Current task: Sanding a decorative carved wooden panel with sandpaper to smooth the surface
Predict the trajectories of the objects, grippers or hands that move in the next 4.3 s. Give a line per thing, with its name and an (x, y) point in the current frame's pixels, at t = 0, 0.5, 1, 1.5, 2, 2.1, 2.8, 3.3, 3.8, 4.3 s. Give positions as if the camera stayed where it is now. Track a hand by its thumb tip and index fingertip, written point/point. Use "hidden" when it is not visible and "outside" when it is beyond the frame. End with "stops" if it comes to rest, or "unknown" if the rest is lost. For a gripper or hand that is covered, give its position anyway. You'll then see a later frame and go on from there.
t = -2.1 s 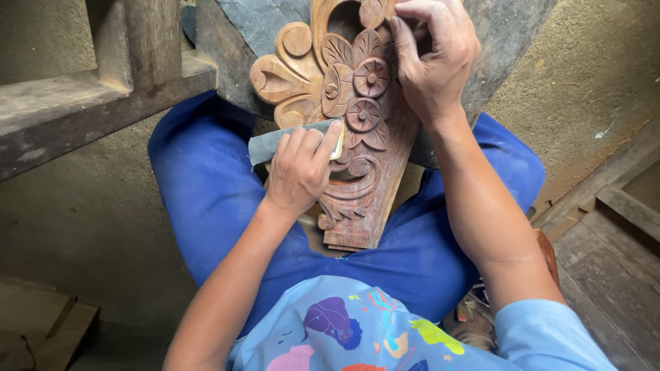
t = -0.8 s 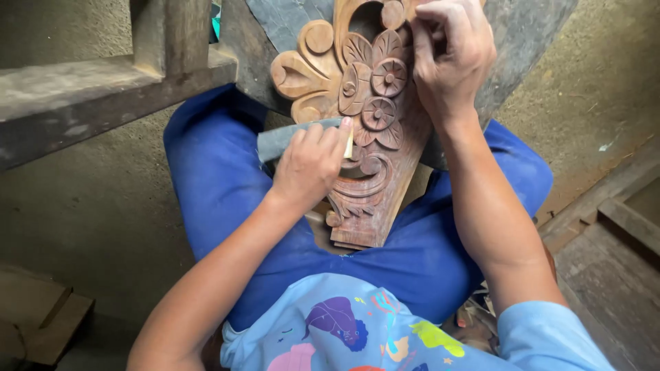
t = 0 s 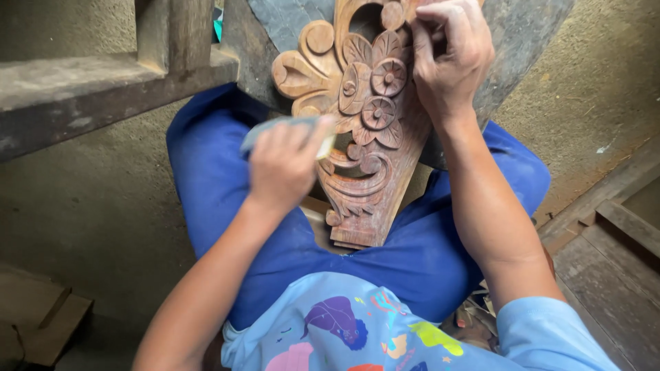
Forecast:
folded yellow-backed grey sandpaper: (289, 132) (285, 145) (320, 175) (315, 107) (346, 189) (365, 190) (433, 126) (403, 70) (408, 76) (433, 54)
left hand: (317, 140)/(325, 110) (315, 139)/(325, 116) (325, 171)/(330, 154) (323, 107)/(321, 84) (356, 167)/(338, 177) (350, 176)/(355, 175) (318, 45)/(302, 23) (334, 40)/(312, 15) (333, 43)/(313, 16) (337, 46)/(315, 22)
right hand: (415, 19)/(422, 15) (412, 17)/(419, 16) (419, 14)/(423, 13) (418, 15)/(423, 18) (350, 215)/(359, 165) (345, 214)/(363, 167) (424, 110)/(439, 92) (387, 72)/(407, 68) (397, 78)/(412, 77) (407, 38)/(430, 43)

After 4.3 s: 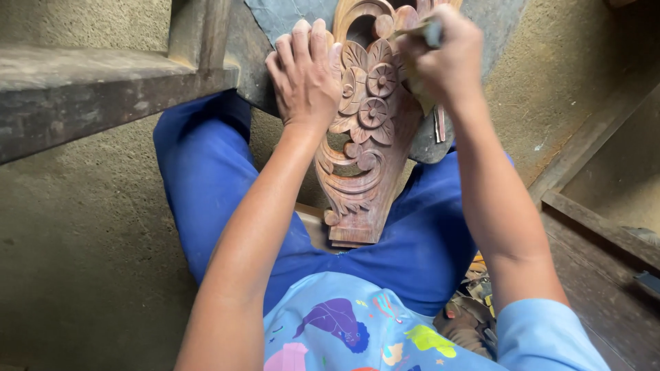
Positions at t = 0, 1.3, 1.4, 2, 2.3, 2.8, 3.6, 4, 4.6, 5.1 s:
carved wooden panel: (375, 97) (377, 101) (374, 100) (374, 100) (374, 100) (386, 107) (394, 137) (388, 136) (388, 150) (393, 154)
folded yellow-backed grey sandpaper: (423, 49) (461, 88) (448, 135) (362, 230) (417, 216) (377, 204) (461, 215) (455, 157) (329, 147) (333, 151)
left hand: (336, 44)/(317, 21) (359, 81)/(337, 39) (367, 136)/(348, 87) (356, 223)/(358, 225) (332, 210)/(329, 199) (324, 161)/(323, 156) (323, 119)/(317, 146) (309, 120)/(306, 139) (297, 221)/(274, 203) (308, 221)/(275, 196)
right hand: (399, 37)/(421, 39) (465, 50)/(474, 34) (452, 106)/(465, 74) (358, 278)/(357, 247) (394, 204)/(393, 199) (363, 219)/(352, 197) (468, 225)/(460, 214) (457, 152)/(469, 131) (323, 179)/(299, 158) (320, 180)/(288, 172)

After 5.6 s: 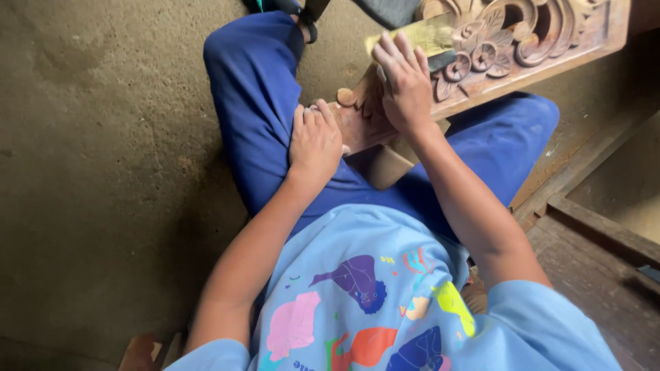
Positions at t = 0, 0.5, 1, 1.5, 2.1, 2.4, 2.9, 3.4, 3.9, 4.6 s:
carved wooden panel: (470, 60) (466, 59) (498, 58) (496, 51) (473, 51) (475, 50) (478, 45) (477, 45) (472, 43) (466, 51)
folded yellow-backed grey sandpaper: (418, 43) (404, 43) (489, 38) (446, 75) (426, 93) (441, 41) (433, 59) (437, 50) (441, 64) (425, 87)
left hand: (346, 149)/(320, 100) (344, 139)/(316, 97) (345, 146)/(327, 96) (348, 134)/(327, 86) (343, 133)/(321, 86) (363, 144)/(350, 69) (352, 149)/(347, 76) stops
right hand: (377, 70)/(373, 44) (383, 83)/(364, 56) (427, 61)/(446, 19) (420, 106)/(408, 85) (407, 132)/(396, 103) (426, 65)/(424, 46) (423, 92)/(408, 80) (425, 82)/(419, 61) (430, 94)/(421, 81) (400, 119)/(388, 88)

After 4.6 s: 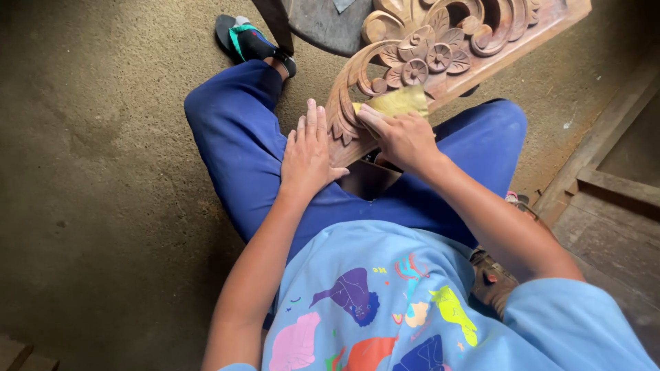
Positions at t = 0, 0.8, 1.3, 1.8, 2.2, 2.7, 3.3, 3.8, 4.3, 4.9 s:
folded yellow-backed grey sandpaper: (396, 104) (388, 113) (390, 116) (397, 84) (409, 109) (372, 112) (385, 125) (381, 101) (383, 101) (435, 77)
left hand: (342, 175)/(319, 107) (342, 173)/(320, 108) (342, 173)/(322, 107) (342, 173)/(321, 106) (345, 174)/(317, 103) (342, 177)/(314, 104) (327, 144)/(316, 106) (328, 141)/(319, 106) (322, 140)/(320, 109) (342, 101)/(324, 77)
right hand: (379, 139)/(360, 113) (352, 123)/(340, 95) (364, 130)/(345, 107) (363, 101)/(365, 66) (392, 133)/(375, 107) (356, 138)/(338, 120) (368, 151)/(353, 134) (374, 137)/(371, 129) (371, 133)/(363, 121) (400, 94)/(406, 65)

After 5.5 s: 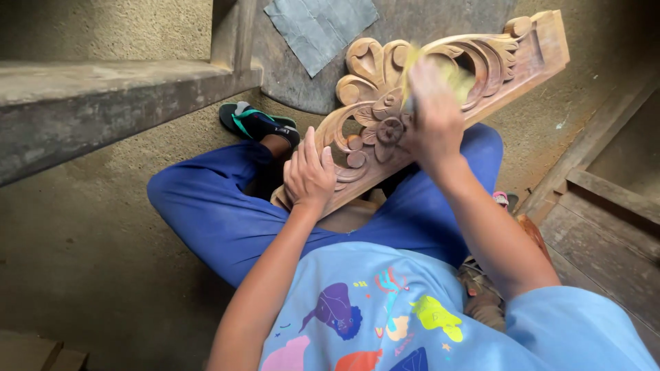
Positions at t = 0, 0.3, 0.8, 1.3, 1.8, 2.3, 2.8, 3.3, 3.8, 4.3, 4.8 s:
folded yellow-backed grey sandpaper: (438, 78) (410, 84) (383, 73) (380, 50) (374, 103) (432, 82) (379, 109) (386, 127) (400, 134) (437, 113) (411, 104)
right hand: (414, 102)/(410, 68) (370, 99)/(361, 92) (364, 93)/(344, 70) (376, 84)/(343, 67) (363, 131)/(331, 113) (417, 98)/(394, 80) (370, 134)/(348, 116) (369, 156)/(350, 141) (403, 158)/(380, 145) (439, 126)/(426, 109) (389, 130)/(376, 104)

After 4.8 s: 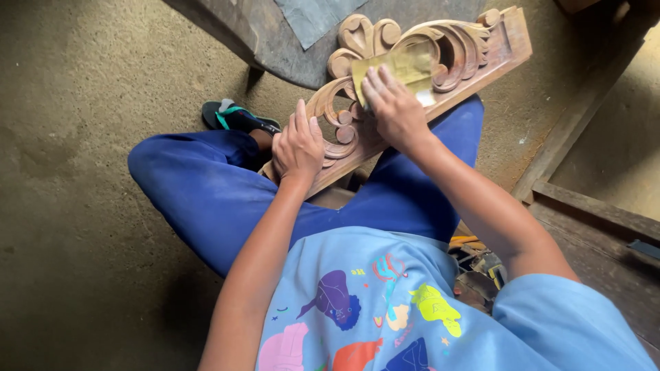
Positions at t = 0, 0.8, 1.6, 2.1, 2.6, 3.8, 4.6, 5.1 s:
carved wooden panel: (393, 95) (387, 100) (388, 95) (387, 99) (386, 102) (375, 110) stops
folded yellow-backed grey sandpaper: (396, 77) (475, 32) (453, 14) (411, 24) (467, 91) (454, 88) (446, 91) (454, 91)
left hand: (313, 121)/(297, 100) (311, 123)/(297, 103) (312, 120)/(298, 99) (312, 118)/(298, 97) (319, 124)/(304, 103) (320, 105)/(300, 91) stops
right hand: (376, 103)/(365, 77) (448, 30)/(442, 13) (435, 16)/outside (378, 41)/(375, 12) (458, 88)/(469, 72) (421, 92)/(419, 63) (425, 68)/(427, 65) (424, 70)/(425, 58)

